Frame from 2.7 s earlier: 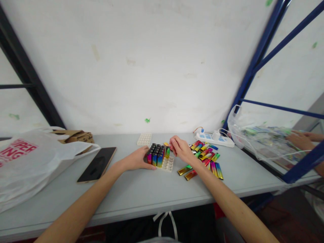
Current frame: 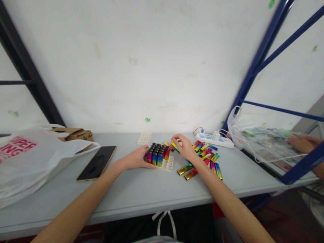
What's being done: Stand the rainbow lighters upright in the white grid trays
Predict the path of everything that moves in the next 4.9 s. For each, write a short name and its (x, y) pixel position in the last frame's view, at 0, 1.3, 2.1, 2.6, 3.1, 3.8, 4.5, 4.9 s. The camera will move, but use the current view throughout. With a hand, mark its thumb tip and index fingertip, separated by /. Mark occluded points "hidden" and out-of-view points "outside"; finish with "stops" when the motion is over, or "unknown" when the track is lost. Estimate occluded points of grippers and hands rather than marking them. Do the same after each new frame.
red-gold rainbow lighter: (169, 146) (178, 139) (175, 145) (176, 145) (175, 147) (166, 157) stops
right hand: (173, 141)/(171, 141) (181, 131)/(179, 133) (168, 143)/(173, 149) (170, 144)/(175, 150) (167, 144)/(168, 148) (162, 151)/(165, 150) (163, 150)/(165, 152) (181, 136)/(180, 138)

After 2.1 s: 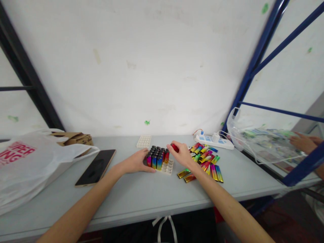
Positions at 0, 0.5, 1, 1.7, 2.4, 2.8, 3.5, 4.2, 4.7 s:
red-gold rainbow lighter: (175, 148) (175, 148) (174, 150) (166, 160) stops
green-gold rainbow lighter: hidden hidden hidden hidden hidden (176, 150) (178, 148) (177, 144) (180, 145)
right hand: (167, 146)/(173, 152) (170, 147)/(175, 153) (167, 147)/(167, 151) (162, 154)/(165, 153) (162, 154)/(164, 155) (181, 139)/(180, 141) (173, 148)/(176, 149) (176, 136)/(174, 142) (173, 143)/(178, 150)

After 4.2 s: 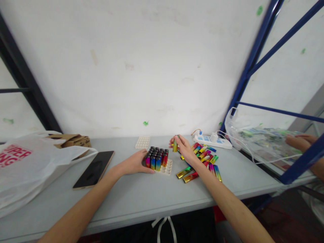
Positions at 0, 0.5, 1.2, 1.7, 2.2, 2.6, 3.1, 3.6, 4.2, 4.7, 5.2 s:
green-gold rainbow lighter: (175, 144) (178, 145) (172, 153) (164, 164) stops
right hand: (175, 137)/(172, 142) (172, 143)/(177, 151) (168, 145)/(168, 148) (164, 158)/(163, 156) (163, 159)/(163, 157) (177, 140)/(175, 140) (175, 150)/(177, 146) (174, 142)/(173, 138) (174, 137)/(172, 138) (172, 145)/(175, 151) (168, 144)/(167, 148)

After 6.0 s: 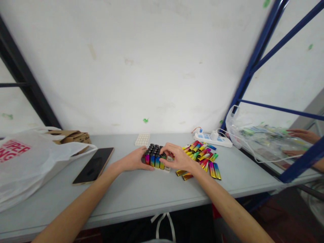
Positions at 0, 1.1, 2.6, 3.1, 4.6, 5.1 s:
gold rainbow lighter: hidden (174, 153) (179, 140) (180, 142) (171, 154) (170, 154)
right hand: (161, 160)/(161, 156) (174, 156)/(173, 154) (175, 136)/(174, 142) (176, 140)/(179, 147) (169, 150)/(175, 156) (178, 150)/(179, 146)

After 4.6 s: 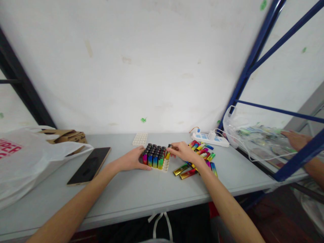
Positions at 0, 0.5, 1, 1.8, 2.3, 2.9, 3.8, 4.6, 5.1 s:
blue-gold rainbow lighter: hidden (180, 150) (180, 149) (180, 136) (175, 138) (178, 137) (179, 141) (168, 157) (167, 156)
right hand: (167, 149)/(172, 155) (176, 150)/(176, 146) (177, 154)/(178, 150) (175, 138)/(177, 137) (175, 137)/(171, 137) (174, 136)/(175, 143) (174, 142)/(178, 147) (167, 150)/(168, 149) (167, 153)/(169, 150)

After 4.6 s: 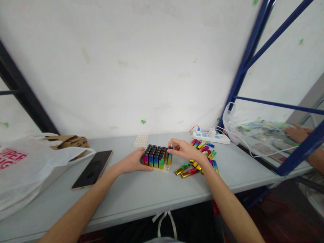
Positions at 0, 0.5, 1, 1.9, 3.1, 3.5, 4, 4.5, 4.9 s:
green-gold rainbow lighter: (182, 169) (182, 169) (182, 169) (181, 169) (181, 137) (182, 138) (178, 142) (172, 148) (168, 152)
right hand: (168, 151)/(169, 149) (167, 153)/(169, 150) (167, 152)/(169, 150) (183, 168)/(182, 165) (178, 133)/(176, 134) (179, 131)/(183, 142) (176, 136)/(180, 146) unknown

